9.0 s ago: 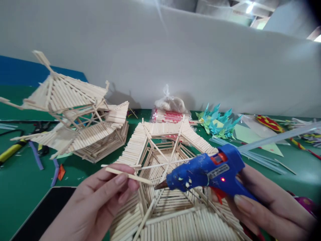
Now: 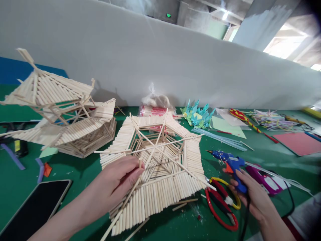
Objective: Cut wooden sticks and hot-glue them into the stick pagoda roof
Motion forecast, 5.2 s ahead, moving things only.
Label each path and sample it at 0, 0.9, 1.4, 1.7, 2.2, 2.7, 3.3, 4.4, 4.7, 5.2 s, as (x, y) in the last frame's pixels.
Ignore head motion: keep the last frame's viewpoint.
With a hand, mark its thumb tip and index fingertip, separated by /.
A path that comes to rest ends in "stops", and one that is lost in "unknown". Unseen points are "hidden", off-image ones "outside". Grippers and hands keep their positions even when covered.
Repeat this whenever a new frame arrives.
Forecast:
blue hot glue gun: (231, 164) (212, 162) stops
right hand: (234, 171)/(237, 173) (229, 165)/(227, 159) (214, 179)/(207, 168) (208, 180)/(201, 171) (205, 179)/(199, 170) (206, 180)/(200, 170) (209, 182)/(203, 171) stops

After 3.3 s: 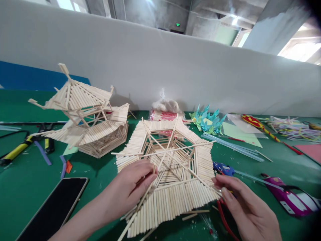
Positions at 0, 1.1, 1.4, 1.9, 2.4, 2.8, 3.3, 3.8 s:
short wooden stick: (154, 170) (153, 171) (154, 170) (153, 171) (154, 171) (152, 170) (150, 186) (150, 186)
left hand: (156, 175)/(155, 184) (156, 175)/(155, 184) (155, 175)/(155, 185) (155, 174)/(155, 185) (155, 175)/(156, 184) (157, 176)/(158, 177) (119, 181)/(123, 172) outside
right hand: (224, 192)/(217, 180) (225, 192)/(218, 181) (225, 192)/(218, 182) (225, 192)/(218, 181) (226, 191)/(219, 181) (226, 193)/(220, 182) (230, 197)/(223, 183) outside/(177, 239)

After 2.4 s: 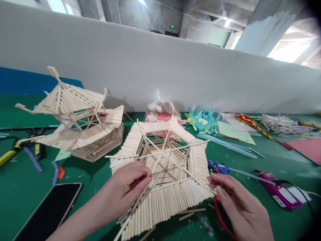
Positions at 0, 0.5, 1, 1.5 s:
short wooden stick: (149, 173) (148, 172) (145, 188) (145, 188)
left hand: (149, 176)/(150, 186) (151, 177)/(153, 179) (112, 185)/(116, 175) outside
right hand: (219, 189)/(212, 180) (219, 191)/(213, 181) (222, 195)/(215, 182) outside/(172, 240)

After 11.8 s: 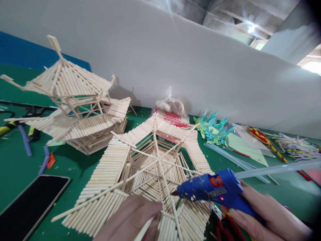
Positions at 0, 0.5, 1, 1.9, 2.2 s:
blue hot glue gun: hidden hidden (217, 187) (228, 184) (228, 184)
short wooden stick: hidden hidden (162, 179) (170, 181) (171, 182)

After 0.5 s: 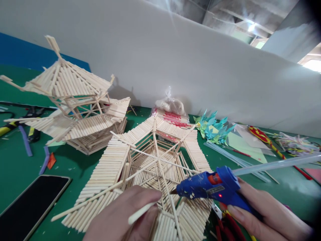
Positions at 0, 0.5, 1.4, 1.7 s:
blue hot glue gun: hidden (217, 187) (228, 184) (227, 183)
short wooden stick: hidden (161, 179) (170, 180) (170, 181)

